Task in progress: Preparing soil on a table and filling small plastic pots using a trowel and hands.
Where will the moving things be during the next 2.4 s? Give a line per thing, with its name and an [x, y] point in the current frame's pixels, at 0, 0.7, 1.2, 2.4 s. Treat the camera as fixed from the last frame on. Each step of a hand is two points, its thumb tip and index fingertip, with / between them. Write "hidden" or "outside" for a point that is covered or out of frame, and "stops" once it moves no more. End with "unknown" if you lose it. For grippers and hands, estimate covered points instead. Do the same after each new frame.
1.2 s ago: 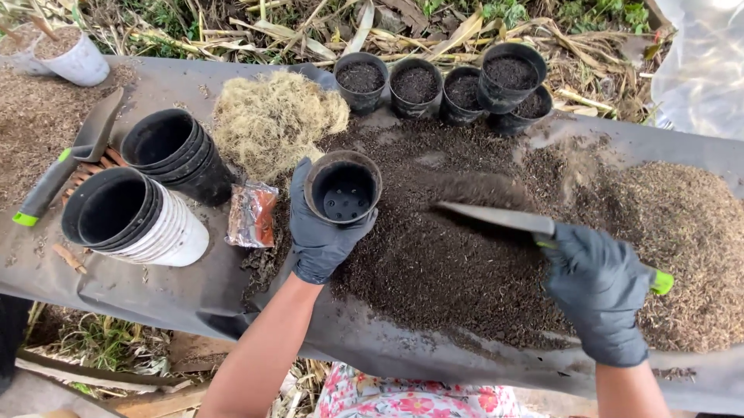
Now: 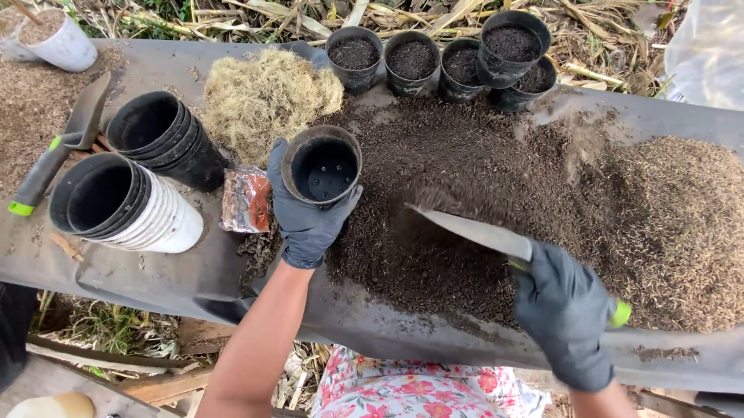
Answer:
metal trowel with green-tipped handle: [518, 250] [455, 273] [559, 301] [575, 332]
left hand: [356, 190]/[286, 145] [349, 183]/[270, 145] [362, 194]/[297, 143] [366, 199]/[304, 144]
right hand: [522, 260]/[525, 246] [461, 269]/[474, 268] [562, 308]/[572, 286] [584, 339]/[580, 321]

